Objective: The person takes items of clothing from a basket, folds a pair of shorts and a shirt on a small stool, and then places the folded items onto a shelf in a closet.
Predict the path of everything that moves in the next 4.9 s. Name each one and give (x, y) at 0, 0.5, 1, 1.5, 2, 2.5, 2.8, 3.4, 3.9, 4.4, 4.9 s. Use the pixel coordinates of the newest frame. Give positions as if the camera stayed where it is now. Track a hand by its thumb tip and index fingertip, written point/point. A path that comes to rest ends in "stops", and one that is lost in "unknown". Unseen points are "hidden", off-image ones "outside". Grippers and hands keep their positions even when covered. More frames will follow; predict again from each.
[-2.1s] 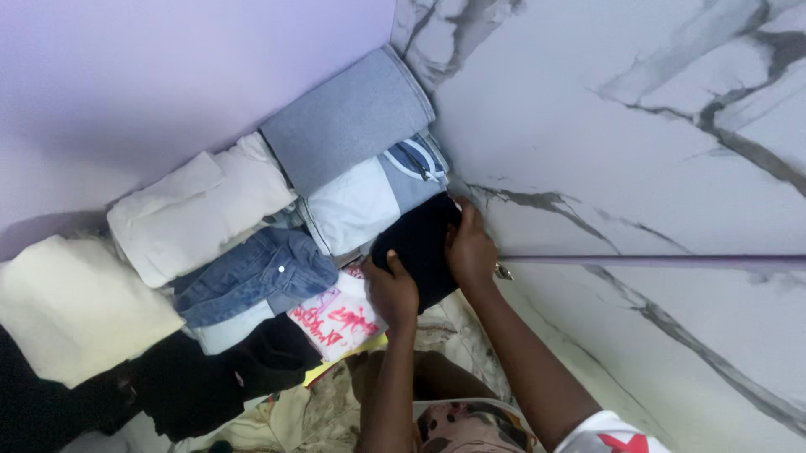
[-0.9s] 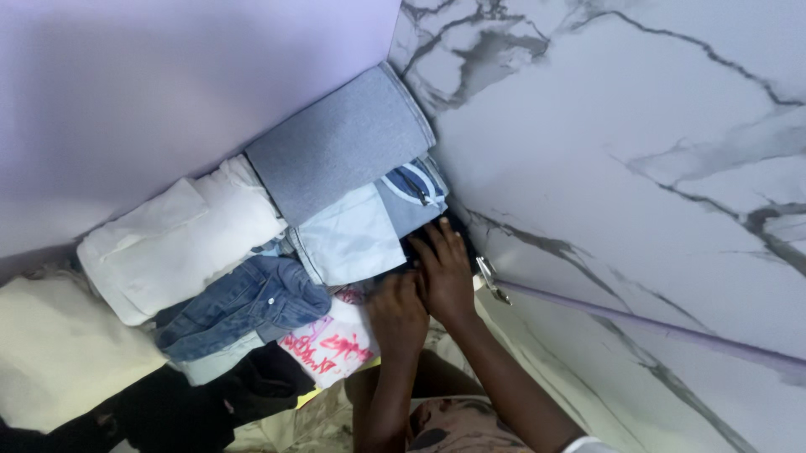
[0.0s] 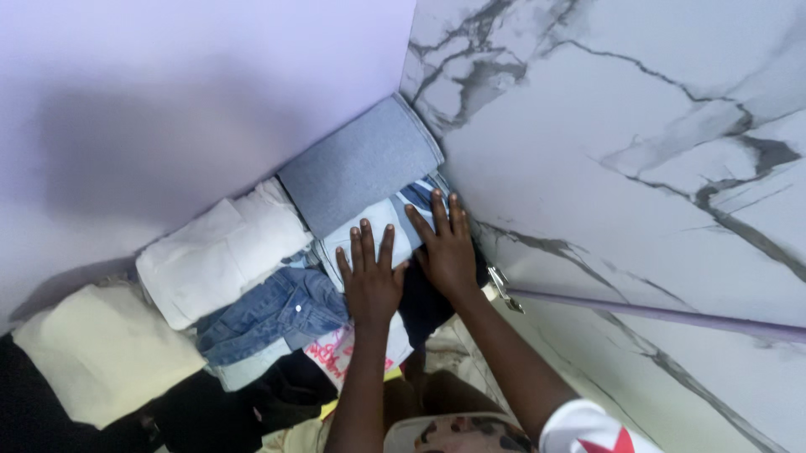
left hand: (405, 264)/(388, 226) (427, 305)/(407, 270) (384, 360)/(363, 329) (360, 384)/(342, 350) outside outside outside outside outside outside unknown
right hand: (417, 246)/(410, 205) (427, 277)/(444, 241) (399, 325)/(398, 287) (366, 378)/(352, 340) outside outside outside outside outside outside unknown

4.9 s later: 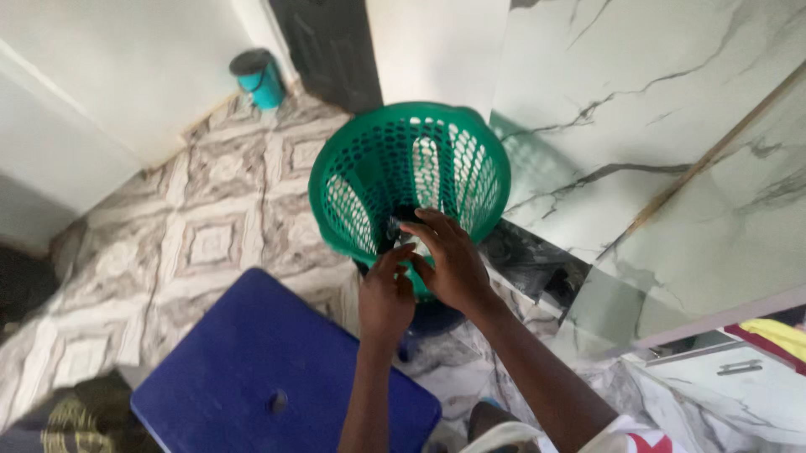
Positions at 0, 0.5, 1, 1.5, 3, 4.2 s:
dark grey denim shorts: hidden hidden (374, 251) (372, 244) (393, 187) (397, 196)
green plastic laundry basket: (409, 191) (409, 191) (420, 242) (418, 239) (416, 204) (416, 204)
left hand: (402, 276)/(411, 245) (409, 219)/(405, 214) (437, 311)/(429, 297) (423, 306)/(414, 306) (411, 221)/(379, 199) (383, 198)/(379, 191)
right hand: (415, 257)/(405, 226) (418, 216)/(417, 199) (446, 313)/(443, 301) (386, 277)/(372, 266) (415, 217)/(402, 216) (453, 271)/(425, 255)

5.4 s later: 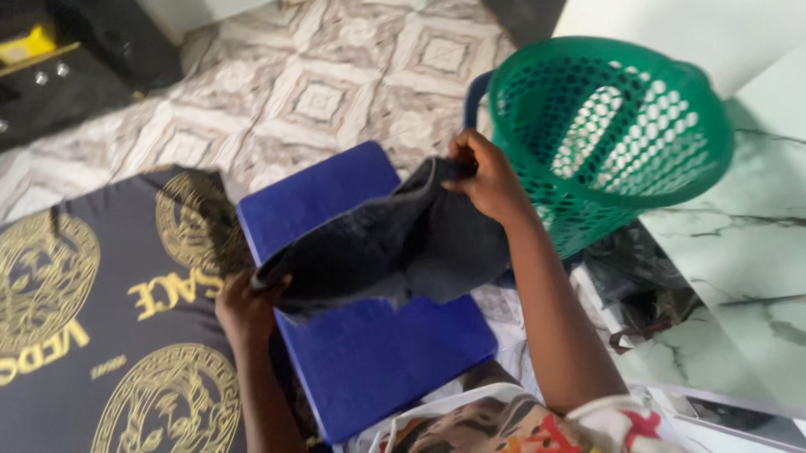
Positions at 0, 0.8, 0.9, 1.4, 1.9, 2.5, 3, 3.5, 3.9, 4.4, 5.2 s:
dark grey denim shorts: (384, 245) (372, 307) (370, 309) (346, 322) (344, 332) (348, 333) (349, 306) (355, 300) (378, 326) (369, 329) (356, 335)
left hand: (287, 278)/(261, 274) (357, 401)/(349, 378) (359, 401)/(349, 379) (366, 374)/(368, 374) (348, 381)/(356, 384) (347, 379)/(330, 386) (326, 324)/(309, 317) (368, 347)/(369, 325) (368, 336)/(357, 318) (396, 389)/(394, 356) (367, 383)/(369, 371)
right hand: (443, 187)/(453, 157) (458, 319)/(467, 304) (458, 315)/(457, 297) (387, 337)/(365, 302) (360, 389)/(347, 372) (337, 279)/(337, 259) (388, 312)/(367, 301) (406, 296)/(384, 287) (400, 399)/(396, 373) (427, 350)/(401, 344) (376, 313)/(364, 303)

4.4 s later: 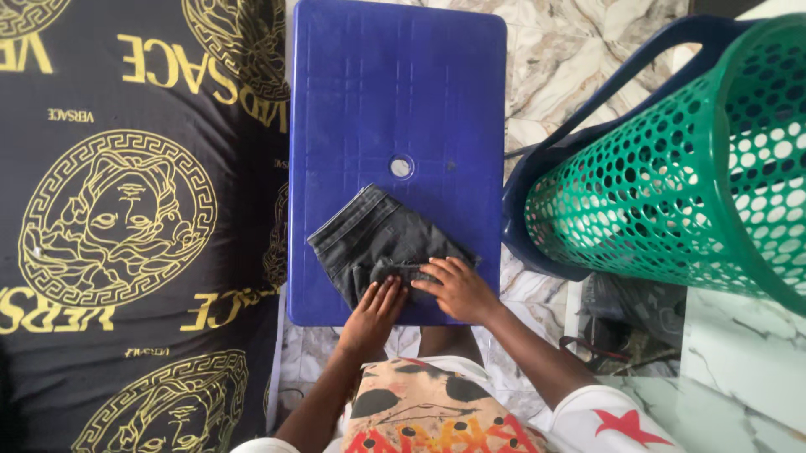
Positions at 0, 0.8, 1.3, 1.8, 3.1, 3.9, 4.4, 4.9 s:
dark grey denim shorts: (388, 247) (367, 250) (347, 248) (332, 236) (461, 341) outside outside outside
left hand: (387, 319)/(400, 287) (359, 296)/(366, 285) (330, 281)/(328, 276) (313, 251)/(305, 261) (375, 232)/(412, 257) outside outside outside
right hand: (439, 301)/(416, 282) (412, 241)/(403, 222) (372, 197)/(387, 188) (370, 187)/(387, 175) (478, 354)/(486, 318) outside outside outside

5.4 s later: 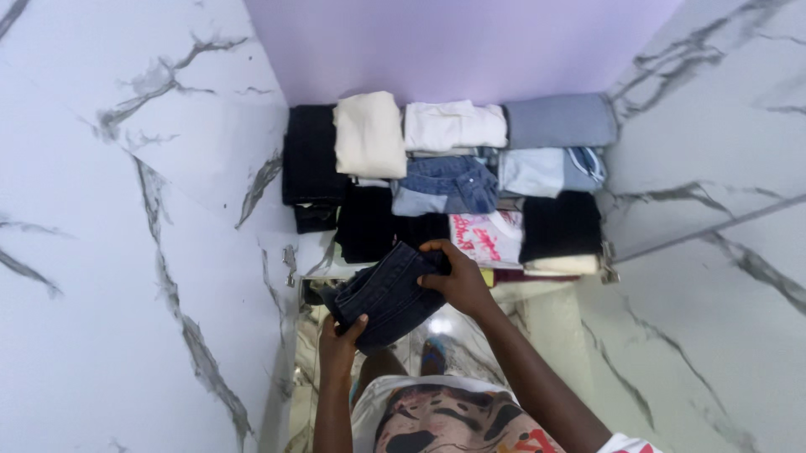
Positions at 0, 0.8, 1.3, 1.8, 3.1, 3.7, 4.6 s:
dark grey denim shorts: (384, 296) (309, 137) (310, 138) (306, 131) (310, 152) stops
left hand: (365, 318)/(351, 308) (305, 153)/(296, 170) (288, 157)/(302, 174) (304, 160)/(304, 184) (350, 422)/(316, 400) outside outside
right hand: (422, 284)/(426, 252) (310, 90)/(301, 70) (284, 123)/(294, 97) (298, 138)/(299, 104) (343, 414)/(312, 394) outside outside

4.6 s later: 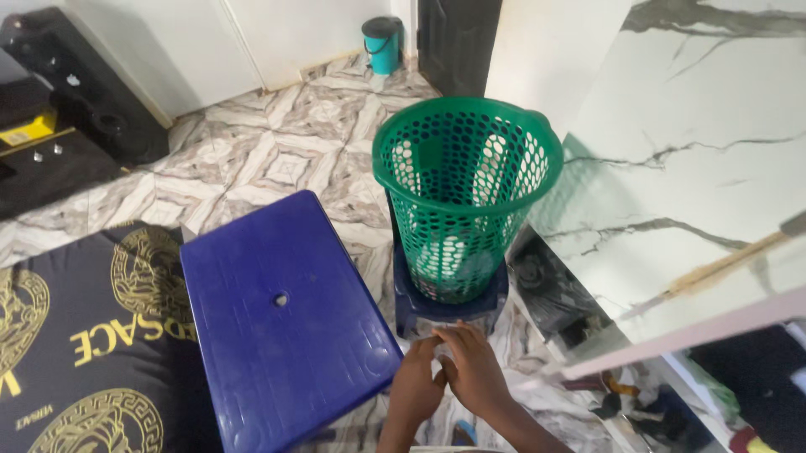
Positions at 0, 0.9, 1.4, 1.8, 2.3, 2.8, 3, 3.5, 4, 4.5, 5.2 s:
pink garment: hidden hidden (431, 172) (431, 172) (431, 172) (431, 172) (431, 172) (443, 177) (437, 136) (305, 200) (211, 340)
green plastic laundry basket: (463, 189) (463, 189) (463, 189) (464, 221) (437, 222) (455, 230) (443, 224) (455, 211) (475, 178) stops
white patterned cloth: hidden hidden (438, 197) (438, 197) (438, 197) (413, 239) (414, 247) (415, 207) hidden hidden hidden
grey patterned cloth: hidden hidden (462, 202) (462, 202) (444, 210) (428, 257) (419, 247) (446, 216) hidden hidden hidden
left hand: (443, 369)/(438, 336) (418, 164)/(419, 153) (443, 156)/(441, 157) (448, 217)/(444, 219) (437, 220)/(435, 219) (447, 226)/(438, 221) (444, 230)/(437, 225) (450, 175)/(422, 176) (432, 152)/(443, 152) (300, 234)/(305, 227) (256, 384)/(228, 343)
right hand: (446, 361)/(437, 329) (421, 158)/(420, 143) (456, 160)/(456, 160) (456, 244)/(457, 245) (432, 235)/(432, 236) (430, 258)/(431, 258) (421, 255)/(421, 256) (442, 200)/(458, 206) (474, 144)/(465, 161) (371, 208)/(373, 200) (224, 309)/(226, 294)

